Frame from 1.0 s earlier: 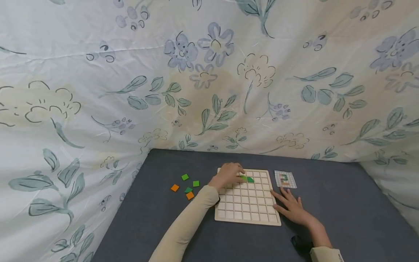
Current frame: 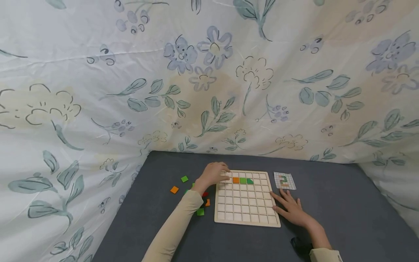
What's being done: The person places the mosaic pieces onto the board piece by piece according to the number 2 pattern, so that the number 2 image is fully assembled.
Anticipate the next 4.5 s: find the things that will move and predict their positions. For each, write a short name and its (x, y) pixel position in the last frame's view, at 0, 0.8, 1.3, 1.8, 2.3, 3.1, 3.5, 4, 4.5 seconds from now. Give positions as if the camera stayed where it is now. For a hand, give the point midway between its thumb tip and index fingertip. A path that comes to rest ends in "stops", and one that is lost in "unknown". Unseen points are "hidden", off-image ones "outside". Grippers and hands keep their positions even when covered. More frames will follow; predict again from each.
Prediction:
left hand: (232, 176) (218, 175) (210, 175) (202, 176) (194, 177) (187, 180) stops

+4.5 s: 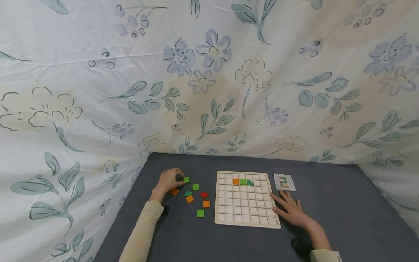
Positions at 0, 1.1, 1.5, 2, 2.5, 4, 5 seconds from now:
light green square tile: (187, 180) (202, 180) (208, 181) (216, 182) (224, 182) (246, 187) (250, 189)
left hand: (186, 181) (201, 181) (208, 183) (216, 184) (224, 184) (247, 189) (251, 190)

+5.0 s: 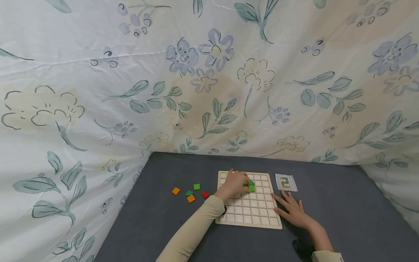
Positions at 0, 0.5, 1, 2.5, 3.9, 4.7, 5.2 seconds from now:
left hand: (253, 190) (253, 190) (253, 190) (238, 185) (218, 187) (208, 188) unknown

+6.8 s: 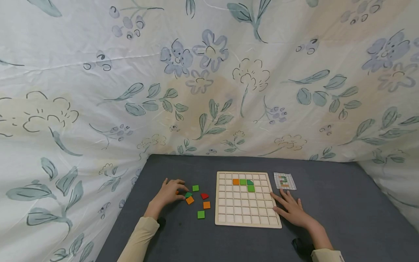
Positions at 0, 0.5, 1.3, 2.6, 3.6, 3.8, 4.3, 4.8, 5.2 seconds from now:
dark green cut-corner tile: (189, 194) (189, 194) (194, 193) (209, 194) (222, 194) (225, 194) (232, 194) (239, 194) (243, 194)
left hand: (188, 196) (188, 196) (193, 195) (209, 196) (222, 197) (225, 197) (232, 197) (240, 196) (244, 197)

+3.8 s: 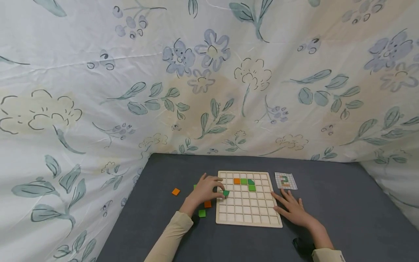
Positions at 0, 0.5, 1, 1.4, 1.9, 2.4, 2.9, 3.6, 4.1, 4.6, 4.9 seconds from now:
dark green cut-corner tile: (226, 194) (233, 193) (240, 193) (245, 193) (249, 193) (251, 194) stops
left hand: (226, 196) (233, 196) (241, 196) (245, 196) (250, 196) stops

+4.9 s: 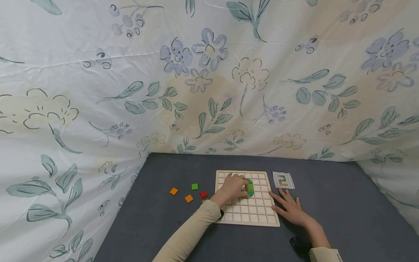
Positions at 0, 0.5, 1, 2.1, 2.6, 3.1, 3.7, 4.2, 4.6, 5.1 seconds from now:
left hand: (250, 196) (250, 196) (250, 196) (245, 193) (238, 191) (229, 188) (216, 185) (204, 185) (198, 186) (195, 187)

